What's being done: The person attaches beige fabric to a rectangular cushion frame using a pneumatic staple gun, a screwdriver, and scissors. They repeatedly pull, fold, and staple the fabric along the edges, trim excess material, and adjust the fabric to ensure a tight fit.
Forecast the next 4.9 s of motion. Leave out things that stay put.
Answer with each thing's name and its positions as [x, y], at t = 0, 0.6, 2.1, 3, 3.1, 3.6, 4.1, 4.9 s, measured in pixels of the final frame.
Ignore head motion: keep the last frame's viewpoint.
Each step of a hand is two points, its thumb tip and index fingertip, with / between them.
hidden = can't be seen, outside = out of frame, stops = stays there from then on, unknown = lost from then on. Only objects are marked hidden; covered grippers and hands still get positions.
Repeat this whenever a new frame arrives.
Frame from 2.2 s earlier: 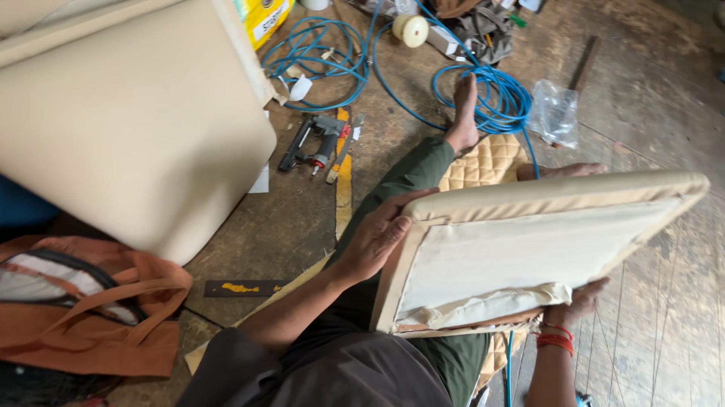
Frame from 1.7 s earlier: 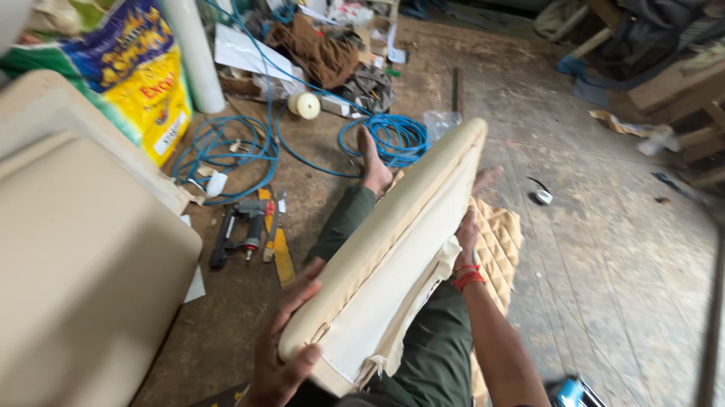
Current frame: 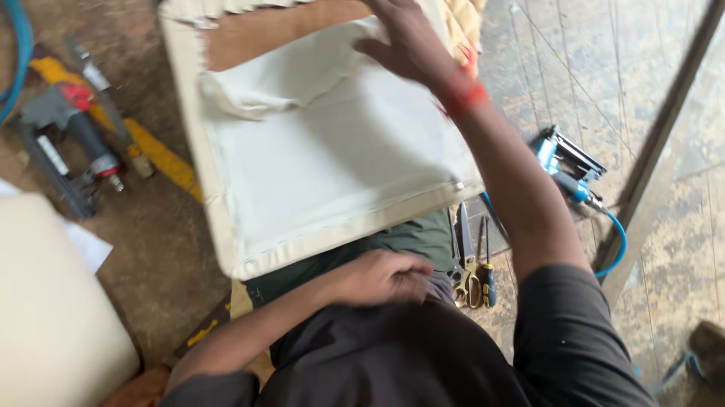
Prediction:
beige cushion frame with white lining: hidden [348, 97] [356, 131] [369, 152] [370, 150] [371, 111] [374, 115] [377, 110]
screwdriver with black and yellow handle: [488, 266] [488, 266] [517, 269] [537, 246] [525, 245] [533, 241] [533, 234] [535, 227]
left hand: [412, 278]/[424, 257] [245, 133]/[204, 100] [311, 21]/[283, 17] [324, 34]/[303, 27] [331, 35]/[309, 14] [543, 101]/[501, 111] [511, 103]/[514, 94] [494, 96]/[503, 73]

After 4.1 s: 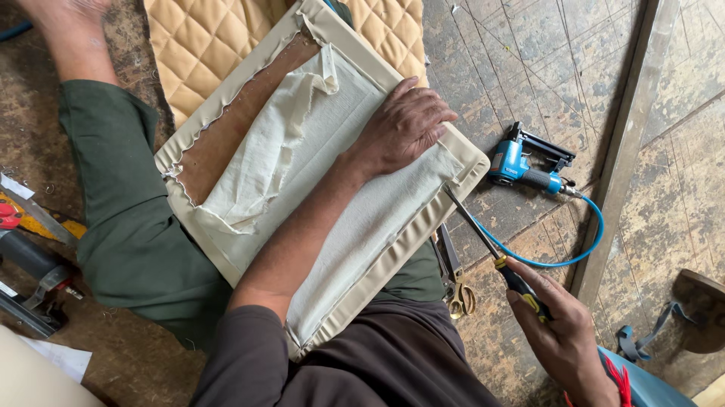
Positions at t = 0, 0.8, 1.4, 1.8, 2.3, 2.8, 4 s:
screwdriver with black and yellow handle: [498, 261] [499, 253] [504, 259] [484, 263] [475, 266] [463, 255] [477, 283]
left hand: [449, 133]/[451, 116] [431, 127]/[433, 105] [420, 79]/[398, 83] [418, 77]/[394, 84] [413, 72]/[392, 81] [414, 75]/[398, 84] [446, 169]/[420, 170]
right hand: [510, 299]/[511, 261] [514, 296]/[515, 256] [512, 296]/[515, 254] [482, 301]/[491, 261] [471, 297]/[482, 263] [456, 282]/[465, 247] [479, 318]/[485, 283]

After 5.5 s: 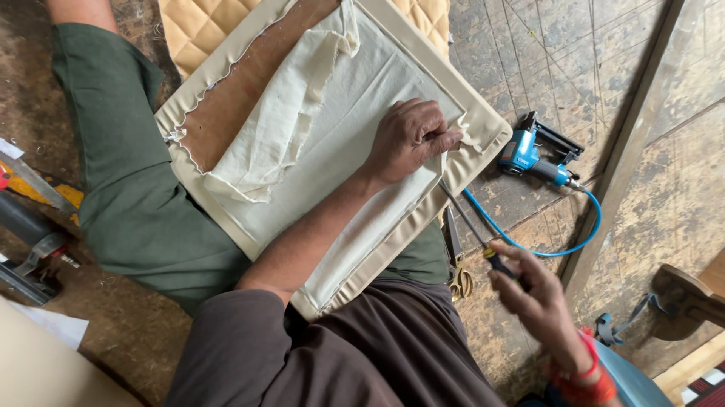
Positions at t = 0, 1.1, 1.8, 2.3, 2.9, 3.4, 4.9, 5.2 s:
beige cushion frame with white lining: [332, 130] [334, 143] [355, 131] [338, 122] [345, 126] [342, 123] [353, 118] [350, 122]
screwdriver with black and yellow handle: [488, 251] [488, 239] [476, 266] [442, 270] [459, 266] [443, 264] [461, 273] [427, 244]
left hand: [461, 138]/[430, 139] [455, 131]/[431, 135] [451, 157]/[418, 151] [448, 155]/[415, 153] [446, 155]/[414, 153] [440, 146]/[410, 150] [433, 164]/[400, 168] [429, 175]/[396, 177]
right hand: [491, 277]/[491, 247] [487, 263]/[491, 232] [484, 304]/[484, 267] [441, 283]/[444, 250] [458, 292]/[462, 258] [435, 279]/[437, 259] [470, 298]/[470, 263] [445, 274]/[440, 239]

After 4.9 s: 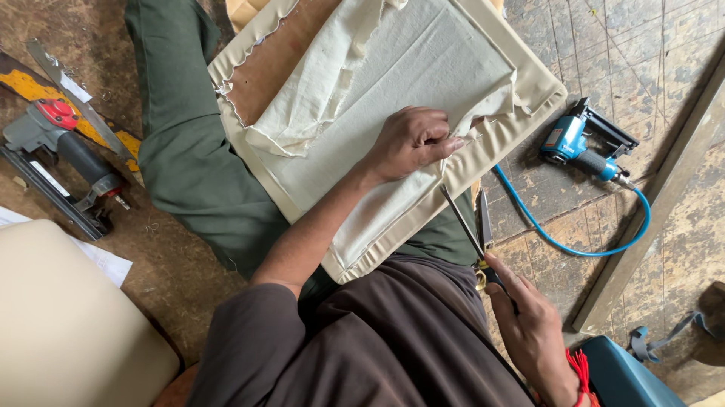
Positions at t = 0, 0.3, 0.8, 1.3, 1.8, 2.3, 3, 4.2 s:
beige cushion frame with white lining: [379, 96] [377, 98] [369, 95] [365, 97] [373, 97] [369, 101] [368, 103] [364, 106]
screwdriver with black and yellow handle: [481, 261] [448, 230] [496, 256] [502, 239] [495, 233] [488, 240] [493, 256] [491, 258]
left hand: [459, 145]/[425, 150] [455, 154]/[420, 158] [454, 150]/[422, 157] [451, 147]/[421, 155] [447, 146]/[414, 153] [446, 145]/[414, 152] [449, 144]/[416, 152] [439, 165]/[412, 167]
right hand: [490, 288]/[492, 251] [465, 260]/[462, 225] [507, 291]/[507, 253] [513, 266]/[510, 231] [503, 258]/[498, 224] [499, 258]/[485, 223] [497, 283]/[491, 252] [503, 290]/[500, 250]

